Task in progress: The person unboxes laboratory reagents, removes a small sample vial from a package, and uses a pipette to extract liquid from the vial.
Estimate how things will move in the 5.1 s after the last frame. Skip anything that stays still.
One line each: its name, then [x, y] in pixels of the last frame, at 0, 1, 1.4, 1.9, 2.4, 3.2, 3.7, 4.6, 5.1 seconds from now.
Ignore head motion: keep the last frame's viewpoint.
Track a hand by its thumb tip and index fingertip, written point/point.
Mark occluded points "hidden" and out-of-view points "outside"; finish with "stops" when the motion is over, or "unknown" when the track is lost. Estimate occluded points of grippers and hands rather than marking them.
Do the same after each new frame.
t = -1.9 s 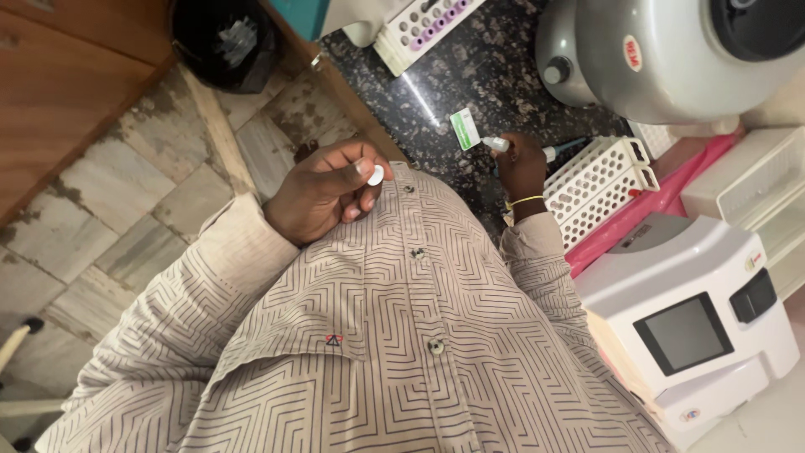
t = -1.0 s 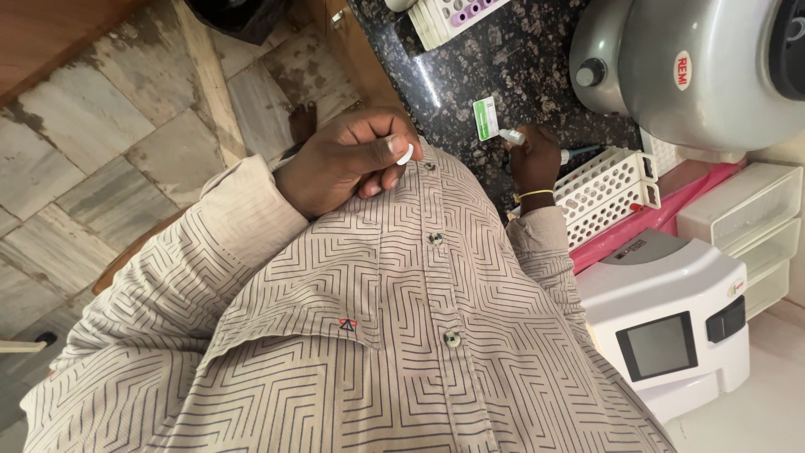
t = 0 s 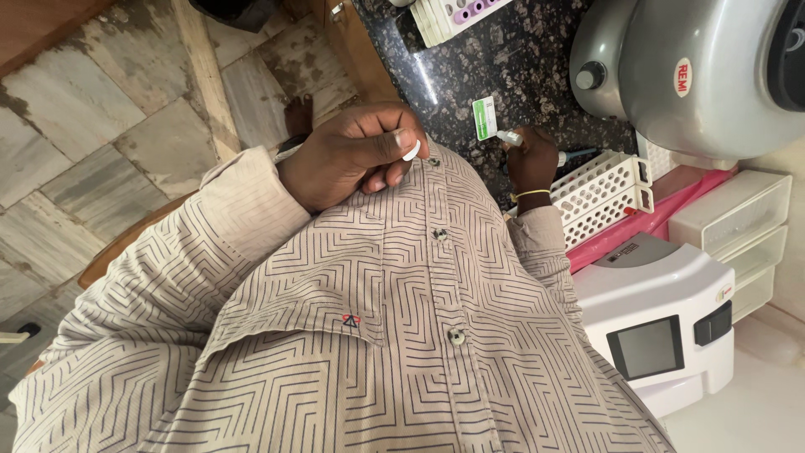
small dropper bottle: [511, 137] [512, 135] [513, 135] [513, 134] [549, 127] [493, 246] [479, 244] [468, 236] [451, 230]
small white bottle cap: [411, 150] [410, 149] [410, 149] [409, 150] [409, 143] [467, 218] [468, 226] [481, 233] [456, 219]
left hand: [407, 131]/[419, 159] [404, 128]/[417, 159] [405, 127]/[416, 161] [403, 128]/[416, 160] [414, 148]/[427, 157] [475, 236]/[471, 220] [472, 250]/[479, 230] [467, 252]/[514, 231] [449, 229]/[452, 213]
right hand: [509, 144]/[512, 135] [509, 142]/[516, 134] [511, 142]/[513, 134] [509, 143]/[515, 133] [542, 137]/[550, 122] [489, 256]/[514, 240] [463, 262]/[490, 240] [453, 249]/[472, 229] [435, 242]/[456, 223]

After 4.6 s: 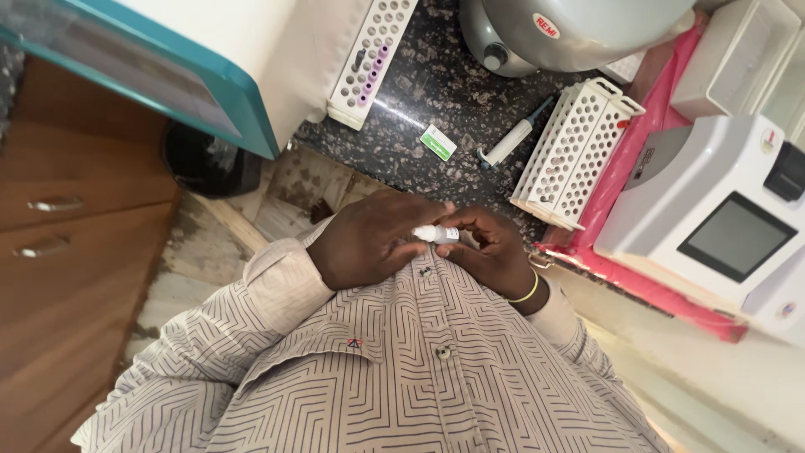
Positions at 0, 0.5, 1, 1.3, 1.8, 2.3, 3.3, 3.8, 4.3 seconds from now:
small dropper bottle: [447, 234] [430, 237] [422, 236] [423, 238] [422, 233] [421, 231] [421, 224] [419, 225] [415, 233]
small white bottle cap: [424, 233] [414, 230] [404, 231] [406, 232] [405, 229] [405, 225] [412, 225] [403, 223] [403, 230]
left hand: [425, 253]/[445, 217] [410, 242]/[410, 227] [404, 243]/[398, 227] [406, 253]/[407, 211] [404, 239]/[399, 225] [407, 238]/[403, 226] [408, 237]/[417, 217] [407, 236]/[413, 215] [402, 243]/[408, 221]
right hand: [440, 251]/[446, 226] [421, 254]/[431, 229] [415, 256]/[423, 231] [416, 255]/[423, 231] [413, 250]/[418, 226] [410, 248]/[418, 219] [423, 230]/[416, 217] [412, 243]/[415, 216] [414, 247]/[410, 226]

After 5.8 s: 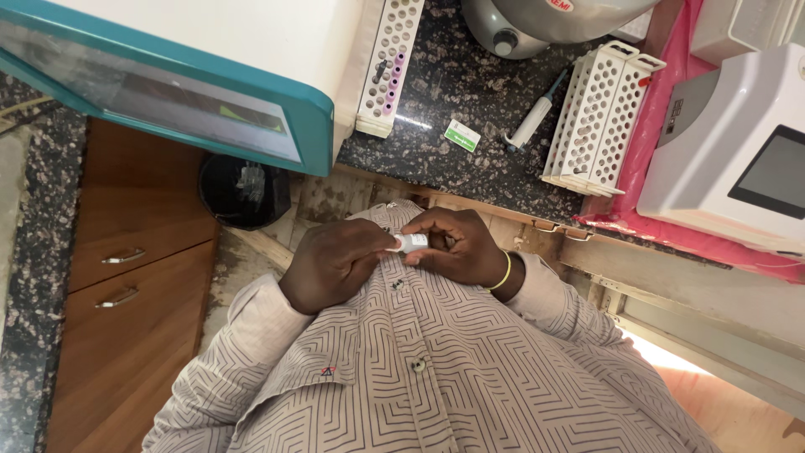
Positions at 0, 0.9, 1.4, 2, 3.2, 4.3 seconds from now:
small dropper bottle: [414, 242] [442, 201] [485, 160] [494, 156] [496, 153] [430, 230]
small white bottle cap: [391, 244] [368, 227] [365, 228] [371, 228] [373, 230] [393, 228]
left hand: [388, 257]/[389, 236] [380, 233]/[372, 228] [377, 236]/[370, 230] [385, 241]/[371, 234] [386, 244]/[375, 235] [401, 243]/[402, 220]
right hand: [410, 263]/[405, 234] [435, 221]/[445, 194] [485, 168]/[492, 151] [492, 165]/[500, 147] [492, 161]/[501, 146] [425, 248]/[427, 216]

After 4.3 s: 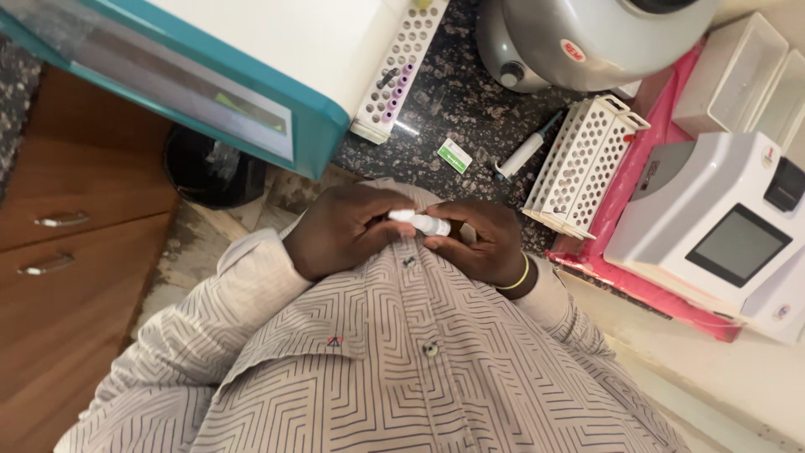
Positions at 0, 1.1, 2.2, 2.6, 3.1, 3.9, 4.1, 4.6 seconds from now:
small dropper bottle: [435, 225] [451, 236] [402, 245] [431, 235] [465, 193] outside hidden hidden
small white bottle cap: [402, 216] [426, 232] [388, 245] [414, 235] [454, 191] outside hidden hidden
left hand: [409, 232]/[412, 210] [423, 237]/[421, 215] [378, 256]/[373, 245] [408, 250]/[404, 234] [456, 206]/[437, 194] [299, 275]/[289, 287] [305, 282]/[301, 295] [265, 272]/[266, 286]
right hand: [427, 242]/[435, 211] [436, 257]/[441, 223] [402, 247]/[383, 233] [428, 235]/[407, 231] [457, 205]/[446, 180] [416, 1]/outside [417, 5]/outside [505, 126]/[495, 107]

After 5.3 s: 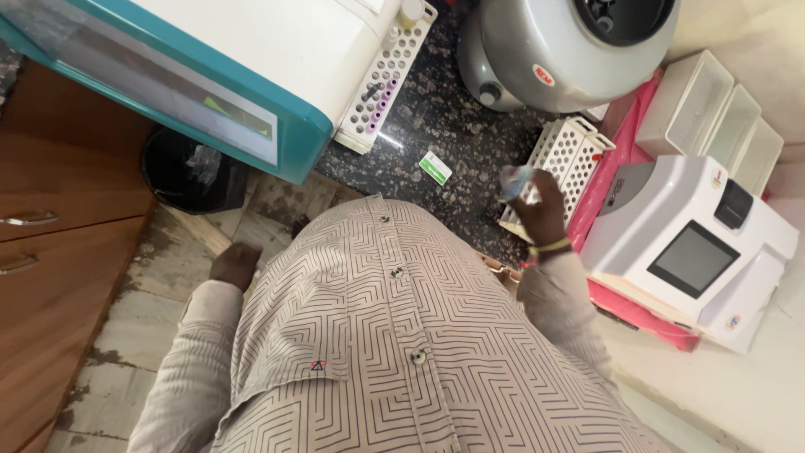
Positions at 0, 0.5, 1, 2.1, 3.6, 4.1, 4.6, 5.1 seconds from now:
white and blue micropipette: [517, 185] [471, 252] [416, 275] [567, 207] [544, 176] [539, 167] [534, 182] [529, 177]
left hand: [263, 245]/[254, 248] [420, 281]/[433, 227] [382, 285]/[400, 277] [555, 219]/[580, 202] [535, 177]/[547, 172] [515, 180]/[512, 176] [518, 188]/[530, 172] [520, 192]/[517, 173]
right hand: [511, 192]/[515, 176] [513, 267]/[521, 229] [459, 287]/[445, 279] [580, 229]/[574, 212] [559, 213]/[553, 202] [573, 170]/[591, 167] [551, 204]/[551, 192] [560, 183]/[559, 170]

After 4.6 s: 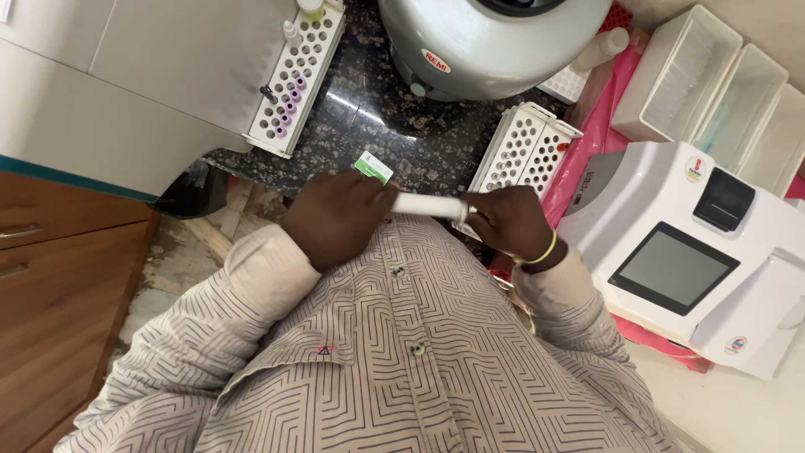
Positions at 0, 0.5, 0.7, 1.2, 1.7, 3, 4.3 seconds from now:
white and blue micropipette: [415, 204] [412, 198] [411, 202] [400, 197] [386, 198] [396, 196] [395, 198]
left hand: [385, 216]/[396, 197] [388, 219]/[391, 196] [371, 213]/[385, 192] [357, 217]/[375, 192] [358, 209]/[361, 210] [370, 218]/[380, 182] [370, 224]/[377, 186]
right hand: [460, 219]/[461, 205] [472, 194]/[467, 180] [460, 224]/[448, 200] [458, 212]/[450, 210] [448, 176]/[452, 181] [457, 200]/[457, 179] [463, 177]/[468, 183]

